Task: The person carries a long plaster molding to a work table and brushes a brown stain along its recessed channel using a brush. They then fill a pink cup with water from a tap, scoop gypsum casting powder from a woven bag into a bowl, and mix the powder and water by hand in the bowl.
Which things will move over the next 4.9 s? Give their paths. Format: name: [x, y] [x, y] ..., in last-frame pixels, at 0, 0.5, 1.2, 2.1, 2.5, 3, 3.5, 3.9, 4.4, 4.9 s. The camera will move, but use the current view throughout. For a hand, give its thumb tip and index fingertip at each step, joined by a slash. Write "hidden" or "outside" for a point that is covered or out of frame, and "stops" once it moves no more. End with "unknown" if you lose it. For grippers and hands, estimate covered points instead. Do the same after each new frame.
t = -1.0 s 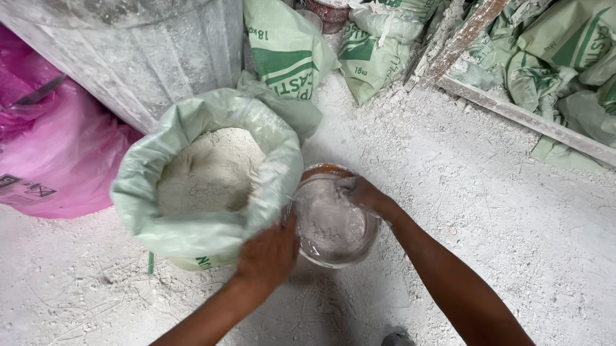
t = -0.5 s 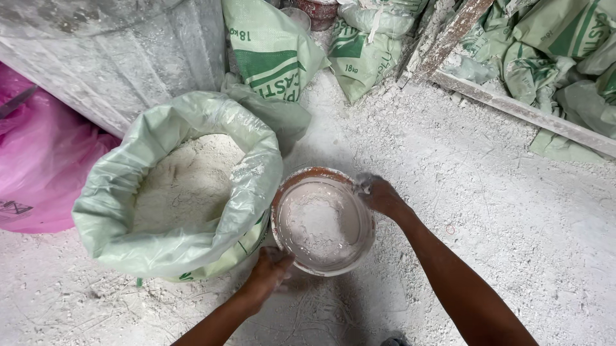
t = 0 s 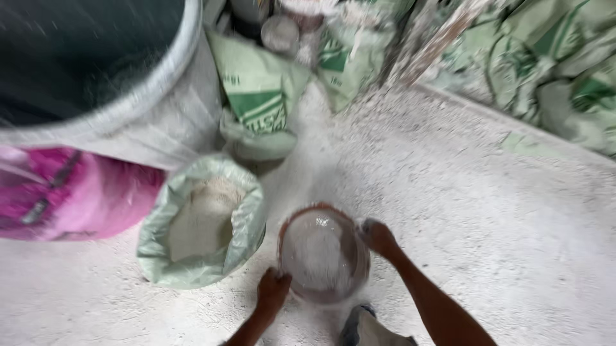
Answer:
round terracotta-colored bowl of plaster mix: [323, 254] [455, 281] outside outside outside outside outside outside outside outside
left hand: [292, 271]/[283, 279] [386, 285]/[367, 295] outside outside outside outside outside outside outside outside
right hand: [351, 227]/[363, 230] [535, 286]/[545, 295] outside outside outside outside outside outside outside outside

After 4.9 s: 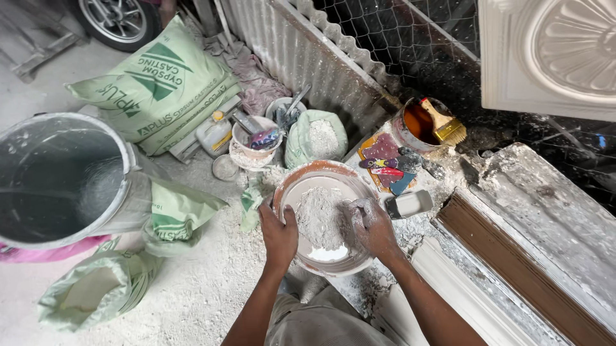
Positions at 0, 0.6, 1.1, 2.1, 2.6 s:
right hand: [356, 225]/[361, 207] [355, 222]/[360, 206] [353, 225]/[361, 207] [312, 191]/[316, 201] [323, 201]/[332, 206]

